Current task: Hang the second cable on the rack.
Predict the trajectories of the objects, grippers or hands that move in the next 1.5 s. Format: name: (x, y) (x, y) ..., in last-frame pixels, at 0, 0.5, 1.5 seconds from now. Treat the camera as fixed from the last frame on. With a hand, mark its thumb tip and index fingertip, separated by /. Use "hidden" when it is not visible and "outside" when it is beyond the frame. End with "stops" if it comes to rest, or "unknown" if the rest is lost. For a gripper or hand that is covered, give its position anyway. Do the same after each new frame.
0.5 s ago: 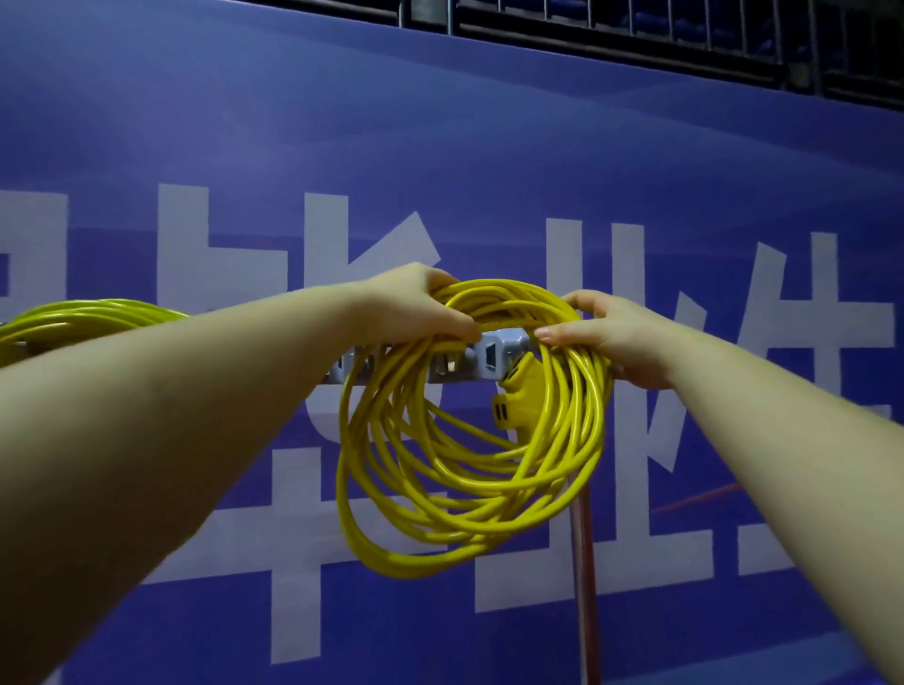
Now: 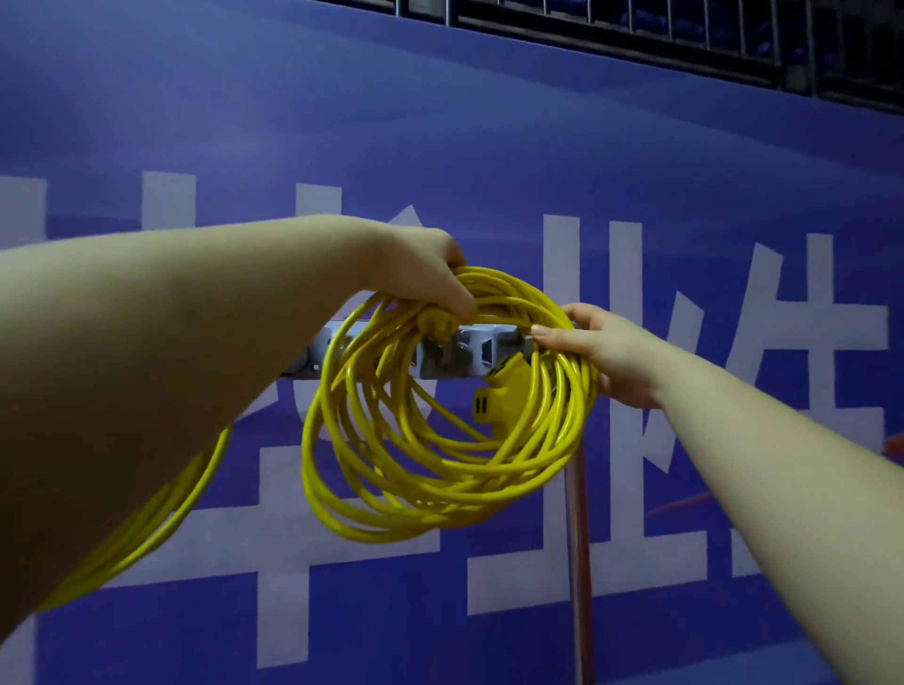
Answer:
coiled yellow extension cable: (449, 403) (455, 408) (446, 426)
left hand: (471, 310)/(460, 303) (461, 325)/(473, 280) (464, 292)/(455, 278)
right hand: (531, 332)/(530, 325) (525, 322)/(531, 311) (540, 332)/(553, 321)

